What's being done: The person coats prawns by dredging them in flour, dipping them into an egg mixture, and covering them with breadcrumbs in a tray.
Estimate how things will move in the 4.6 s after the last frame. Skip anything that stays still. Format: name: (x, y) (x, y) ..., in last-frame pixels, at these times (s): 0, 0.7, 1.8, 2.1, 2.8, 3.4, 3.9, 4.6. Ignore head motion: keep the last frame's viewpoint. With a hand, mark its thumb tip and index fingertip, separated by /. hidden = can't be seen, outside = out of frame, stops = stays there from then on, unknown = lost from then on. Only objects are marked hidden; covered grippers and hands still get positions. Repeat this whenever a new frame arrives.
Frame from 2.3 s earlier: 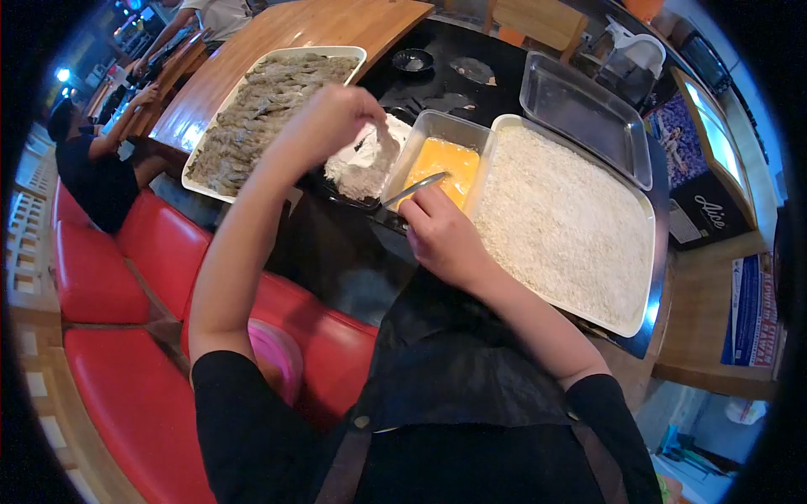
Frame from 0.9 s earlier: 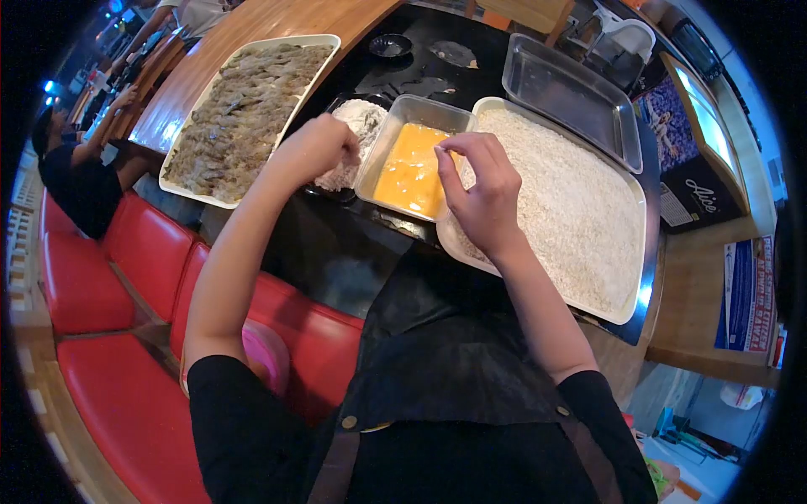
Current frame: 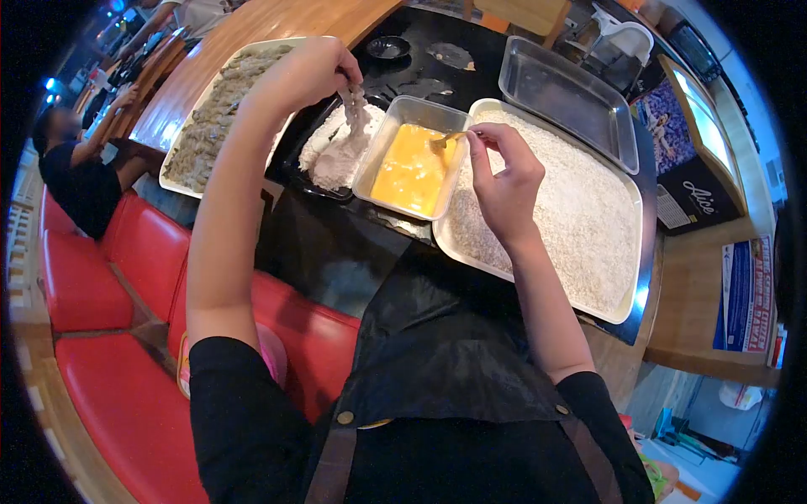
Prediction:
raw prawns held as a bunch: (356, 111) (355, 130) (342, 88) (410, 111) (423, 175) (411, 159) (421, 142) (420, 131)
metal fork: (454, 136) (459, 142) (464, 131) (478, 122) (464, 157) (469, 163) (455, 154) (479, 139)
left hand: (342, 86)/(353, 82) (342, 118)/(352, 112) (328, 60)/(342, 53) (392, 83)/(406, 77) (400, 167)/(410, 162) (412, 139)/(420, 137) (420, 121)/(428, 118) (413, 98)/(420, 91)
right hand: (470, 137)/(476, 132) (476, 143)/(480, 138) (490, 119)/(495, 118) (510, 115)/(515, 113) (498, 164)/(493, 156) (488, 171)/(489, 162) (471, 166)/(471, 158) (520, 154)/(527, 153)

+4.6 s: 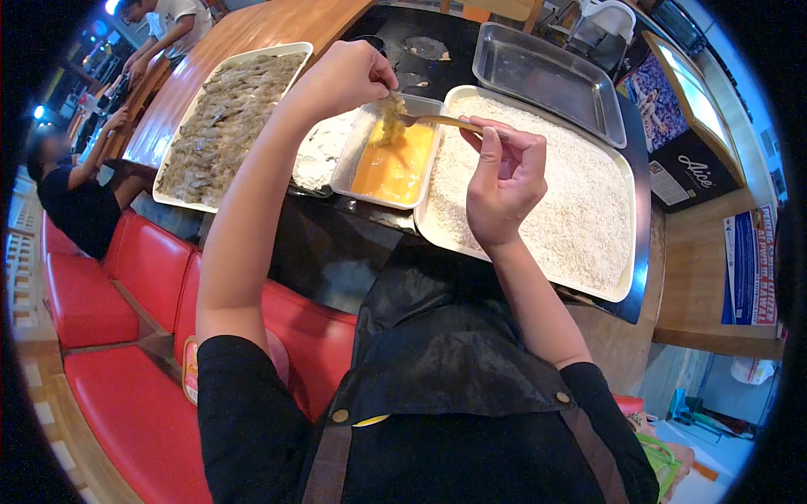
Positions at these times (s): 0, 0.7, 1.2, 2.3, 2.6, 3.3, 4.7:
raw prawns held as a bunch: (391, 122) (396, 116) (392, 110) (389, 102) (395, 110) (390, 111) (387, 140)
metal fork: (441, 121) (454, 114) (448, 124) (444, 132) (444, 131) (450, 127) (422, 129)
left hand: (381, 91)/(387, 84) (386, 80)/(390, 72) (386, 78)/(392, 71) (372, 62)/(383, 57) (386, 74)/(390, 67) (366, 81)/(370, 73) (367, 102)/(369, 94)
right hand: (484, 130)/(491, 129) (500, 128)/(508, 129) (482, 131)/(487, 129) (484, 145)/(493, 140) (479, 134)/(487, 136) (477, 131)/(481, 128) (435, 90)/(443, 102)

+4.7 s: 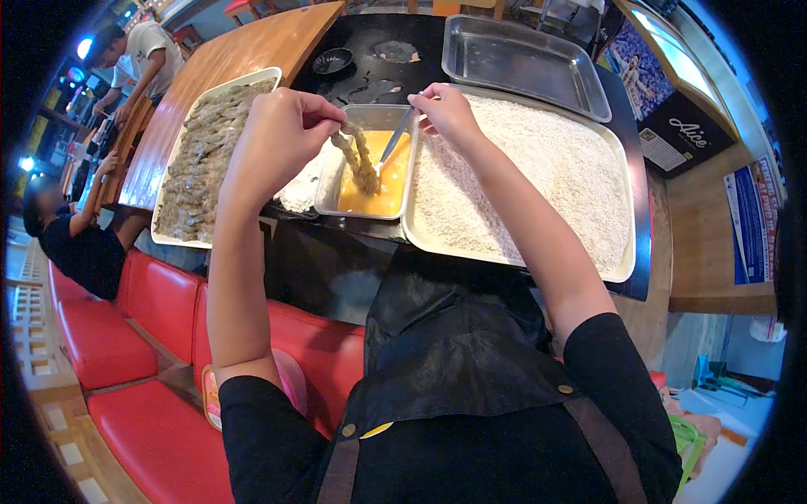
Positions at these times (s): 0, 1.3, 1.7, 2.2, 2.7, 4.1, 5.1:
raw prawns held as a bunch: (358, 156) (379, 107) (593, 174) (552, 180) (531, 154) (540, 147) (540, 147)
metal fork: (396, 137) (416, 59) stops
left hand: (332, 123)/(334, 114) (331, 53)/(330, 48) (575, 130)/(567, 117) (514, 140)/(513, 135) (515, 136)/(515, 132) (402, 203)/(374, 160) (424, 142)/(401, 102)
right hand: (405, 95)/(416, 105) (637, 178)/(631, 174) (653, 198)/(644, 189) (596, 135)/(576, 130) (540, 175)/(535, 145) (578, 194)/(586, 155) (626, 182)/(631, 166)

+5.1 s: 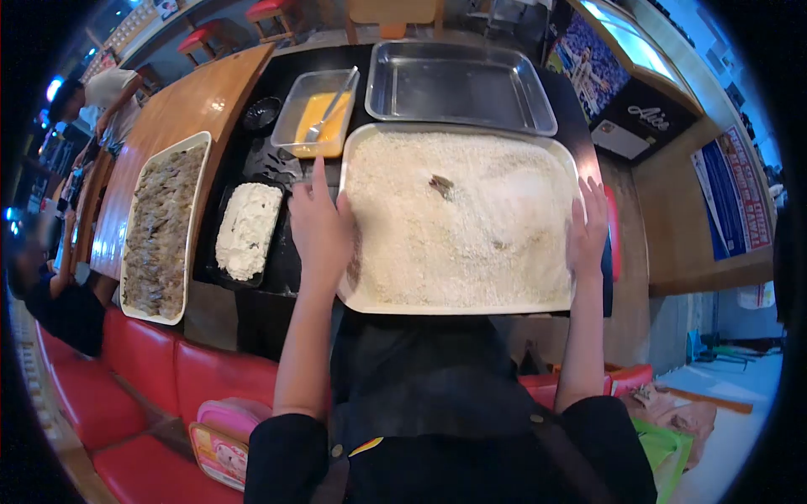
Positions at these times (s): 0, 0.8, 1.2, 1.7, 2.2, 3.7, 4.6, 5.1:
raw prawns held as a bunch: (448, 192) (448, 192) (462, 223) (474, 233) (478, 234) (472, 214) (451, 239) (463, 245)
white tray of breadcrumbs: (459, 219) (456, 244) stops
left hand: (347, 198)/(319, 161) (385, 214)/(379, 186) (444, 213)/(438, 198) (462, 210)/(455, 201) (465, 206)/(463, 197) (454, 244)/(462, 232) (413, 276)/(395, 256) (445, 252)/(457, 234)
right hand: (575, 201)/(580, 181) (520, 227)/(529, 199) (443, 258)/(457, 208) (517, 210)/(511, 181) (513, 260)/(516, 245) (472, 199)/(477, 190) (481, 300)/(493, 283) (476, 262)/(470, 237)

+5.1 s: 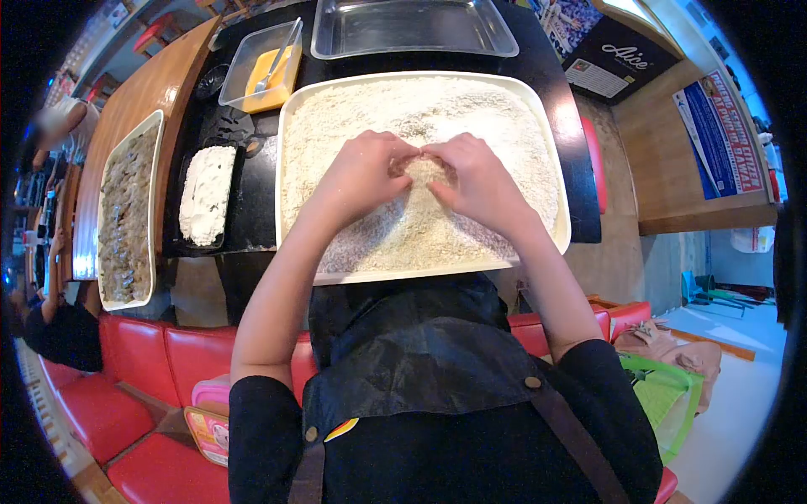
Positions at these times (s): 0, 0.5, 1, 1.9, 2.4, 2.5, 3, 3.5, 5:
raw prawns held as a bunch: (422, 168) (409, 188) (431, 185) (406, 182) (383, 185) (377, 187) (398, 184) (408, 180) (413, 183)
left hand: (402, 176)/(414, 157) (387, 198)/(392, 177) (422, 192)/(429, 175) (393, 194)/(398, 173) (366, 197)/(372, 178) (360, 195)/(365, 181) (381, 202)/(386, 172) (391, 191)/(397, 169) (408, 197)/(411, 176)
right hand: (438, 183)/(428, 157) (436, 195)/(431, 180) (444, 194)/(441, 179) (422, 190)/(417, 175) (402, 193)/(399, 183) (392, 194)/(387, 183) (426, 197)/(418, 176) (427, 191)/(425, 178) (431, 192)/(424, 169)

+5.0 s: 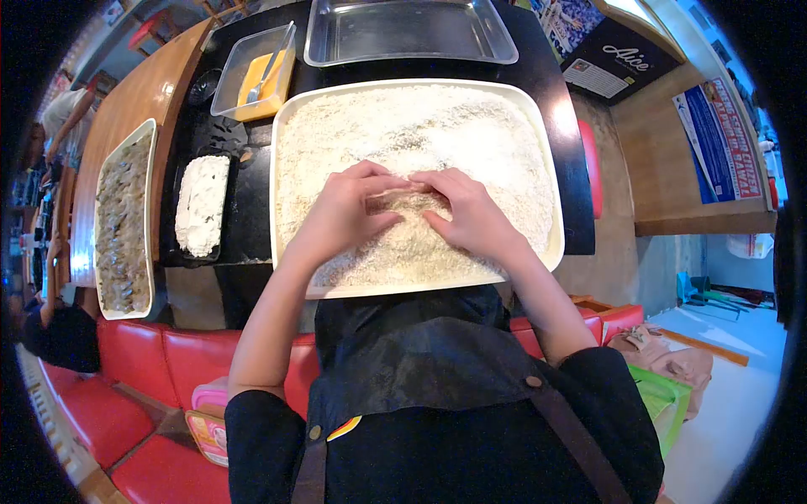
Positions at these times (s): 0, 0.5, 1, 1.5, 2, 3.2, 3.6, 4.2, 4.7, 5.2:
raw prawns held as a bunch: (406, 199) (403, 203) (401, 201) (402, 200) (409, 199) (391, 166) (387, 171) (397, 158) (403, 164) (399, 160)
left hand: (401, 214)/(404, 192) (378, 209)/(378, 193) (379, 212)/(389, 179) (371, 213)/(375, 189) (393, 205)/(393, 189) (366, 183)/(373, 153) (365, 187)/(365, 166) (367, 174)/(371, 144) (363, 171)/(362, 156) (359, 169)/(362, 150)
right hand: (425, 208)/(418, 185) (427, 205)/(425, 189) (425, 210)/(419, 187) (432, 208)/(426, 187) (424, 210)/(419, 191) (416, 176)/(407, 147) (416, 178)/(409, 163) (429, 171)/(425, 151) (446, 178)/(440, 156) (442, 173)/(435, 151)

